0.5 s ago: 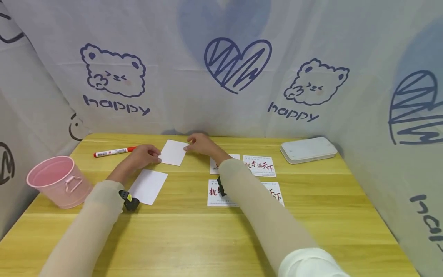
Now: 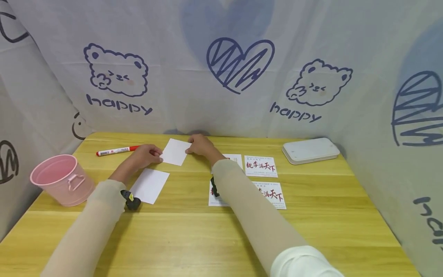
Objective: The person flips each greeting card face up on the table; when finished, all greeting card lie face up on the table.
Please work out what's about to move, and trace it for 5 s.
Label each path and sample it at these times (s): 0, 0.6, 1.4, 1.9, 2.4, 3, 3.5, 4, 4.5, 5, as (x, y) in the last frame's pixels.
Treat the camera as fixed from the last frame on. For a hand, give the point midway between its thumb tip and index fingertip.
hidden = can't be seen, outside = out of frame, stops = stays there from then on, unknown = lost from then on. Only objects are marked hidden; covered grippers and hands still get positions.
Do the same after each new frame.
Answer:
dark floral greeting card with white back: (175, 152) (175, 150) (206, 158) (220, 176) (227, 172) (217, 185) (226, 178) (225, 166) (220, 180) (198, 163)
left hand: (164, 156) (164, 155) (188, 158) (202, 168) (207, 170) (210, 171) (212, 170) (205, 166) (202, 167) (185, 150)
right hand: (188, 145) (189, 141) (222, 150) (238, 176) (244, 165) (234, 169) (239, 166) (244, 157) (231, 164) (209, 152)

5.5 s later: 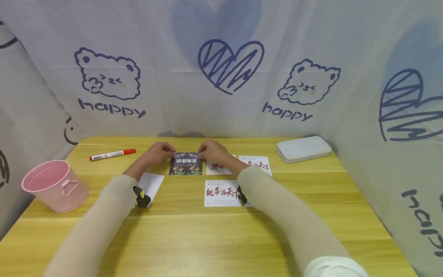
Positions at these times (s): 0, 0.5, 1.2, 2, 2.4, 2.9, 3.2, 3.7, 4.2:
white greeting card with red calligraphy: (149, 187) (149, 187) (149, 187) (139, 191) (138, 190) (138, 192) (146, 194) (185, 199) (215, 201)
left hand: (176, 153) (176, 153) (149, 167) (148, 173) (148, 173) (144, 172) (150, 171) (182, 176) (206, 180)
right hand: (199, 154) (198, 155) (165, 173) (160, 178) (161, 177) (161, 173) (166, 173) (199, 179) (226, 181)

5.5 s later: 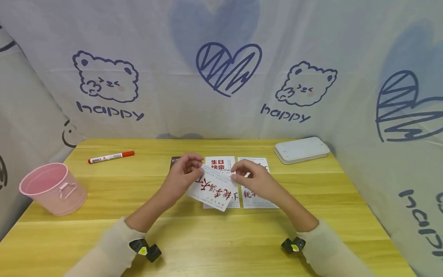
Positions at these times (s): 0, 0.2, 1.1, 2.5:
white greeting card with red calligraphy: (213, 189) (219, 202) (218, 180) (180, 193)
left hand: (204, 166) (213, 173) (205, 168) (166, 179)
right hand: (229, 173) (221, 176) (233, 163) (195, 180)

